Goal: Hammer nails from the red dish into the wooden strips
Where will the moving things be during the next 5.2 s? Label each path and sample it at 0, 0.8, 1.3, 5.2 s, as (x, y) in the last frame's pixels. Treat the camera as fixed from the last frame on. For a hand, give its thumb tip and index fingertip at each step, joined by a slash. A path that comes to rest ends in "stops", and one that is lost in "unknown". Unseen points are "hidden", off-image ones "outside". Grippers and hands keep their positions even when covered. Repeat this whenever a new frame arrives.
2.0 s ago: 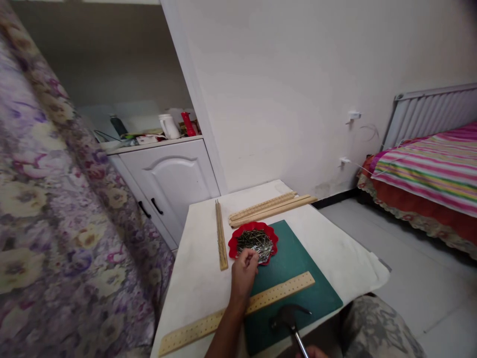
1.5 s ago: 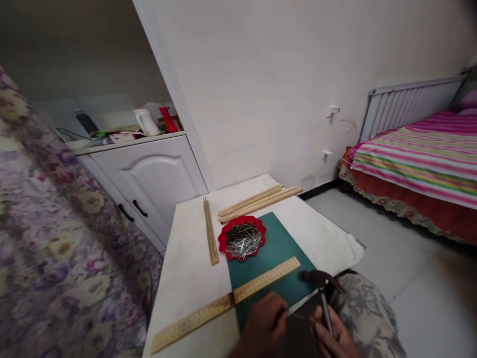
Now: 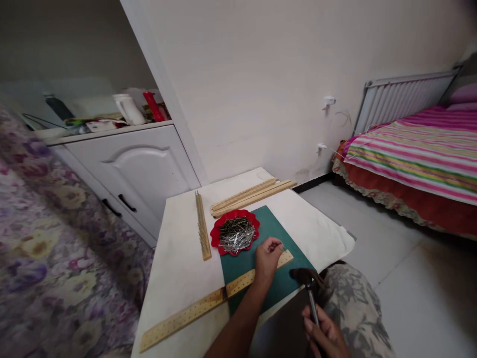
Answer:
claw hammer: (312, 303) (313, 303) (312, 285) (313, 280)
left hand: (283, 246)/(282, 247) (283, 248)/(286, 250) (284, 249)/(287, 251) (240, 244)/(242, 248)
right hand: (305, 318)/(302, 318) (305, 317)/(302, 315) (311, 299)/(306, 285) (314, 290)/(305, 283)

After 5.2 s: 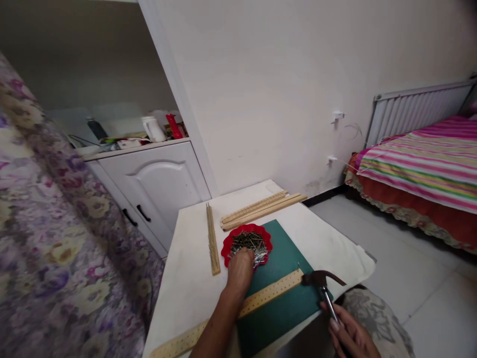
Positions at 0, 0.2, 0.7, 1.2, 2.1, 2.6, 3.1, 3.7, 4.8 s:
claw hammer: (330, 305) (331, 307) (338, 309) (342, 306) (341, 304) (341, 303) (334, 290) (321, 288) hidden
steel nail: hidden hidden (271, 267) (325, 317) (296, 269) (300, 272) stops
left hand: (251, 259)/(253, 263) (250, 257)/(251, 263) (266, 273)/(271, 278) (322, 321)/(325, 327) (296, 269)/(301, 275) (299, 270)/(303, 275) (300, 271)/(303, 277) (297, 273)/(302, 278) (251, 261)/(254, 263)
right hand: (332, 317)/(321, 308) (332, 319)/(323, 308) (334, 321)/(329, 307) (334, 319)/(332, 305) (336, 313)/(330, 303) (338, 312)/(331, 303) (335, 300)/(325, 292) (320, 297)/(311, 290) unknown

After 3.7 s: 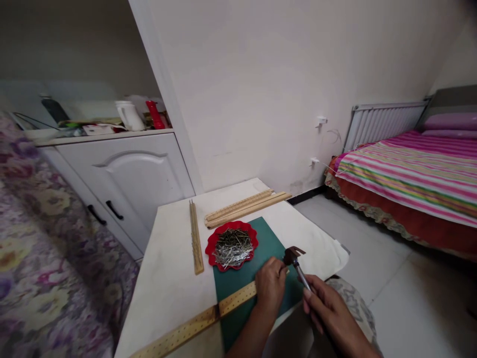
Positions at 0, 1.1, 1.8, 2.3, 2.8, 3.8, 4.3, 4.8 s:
claw hammer: (304, 280) hidden hidden (316, 307) (316, 306) (317, 305) (317, 298) (298, 281)
steel nail: hidden hidden hidden (271, 271) (276, 267) (282, 265) stops
left hand: (282, 269)/(286, 273) (237, 259)/(239, 261) (237, 257)/(240, 261) (269, 274)/(271, 277) (272, 270)/(275, 273) (281, 266)/(281, 269) stops

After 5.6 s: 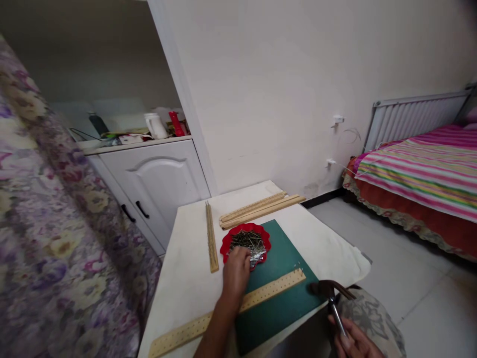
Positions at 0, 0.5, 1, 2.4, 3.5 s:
claw hammer: hidden hidden (335, 320) (336, 320) (321, 291)
steel nail: hidden hidden (275, 278) (299, 270) (299, 274)
left hand: (249, 258)/(253, 259) (238, 257)/(240, 260) (266, 277)/(270, 283) (291, 277)/(295, 280) (296, 274)/(299, 280)

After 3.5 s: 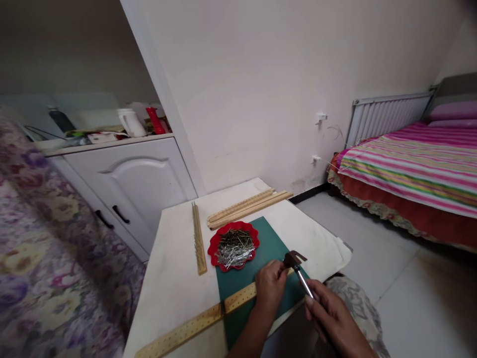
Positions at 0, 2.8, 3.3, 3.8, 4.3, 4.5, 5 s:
claw hammer: (306, 284) (305, 327) (303, 318) (300, 324) (296, 326) stops
long perforated wooden strip with a dark knot: (223, 308) (223, 308) (223, 308) (223, 308) (209, 318) (209, 319) (206, 320)
steel nail: (286, 270) (273, 277) stops
steel nail: hidden hidden (281, 327) (274, 335) (254, 289) (256, 276) (260, 276)
left hand: (283, 270)/(287, 275) (225, 260)/(230, 264) (272, 330)/(277, 340) (272, 339)/(272, 330) (259, 292)/(261, 295) (260, 274)/(263, 277) (262, 274)/(267, 279)
right hand: (304, 294)/(297, 287) (307, 342)/(300, 334) (290, 325)/(294, 319) (285, 331)/(291, 322) (287, 332)/(288, 331) stops

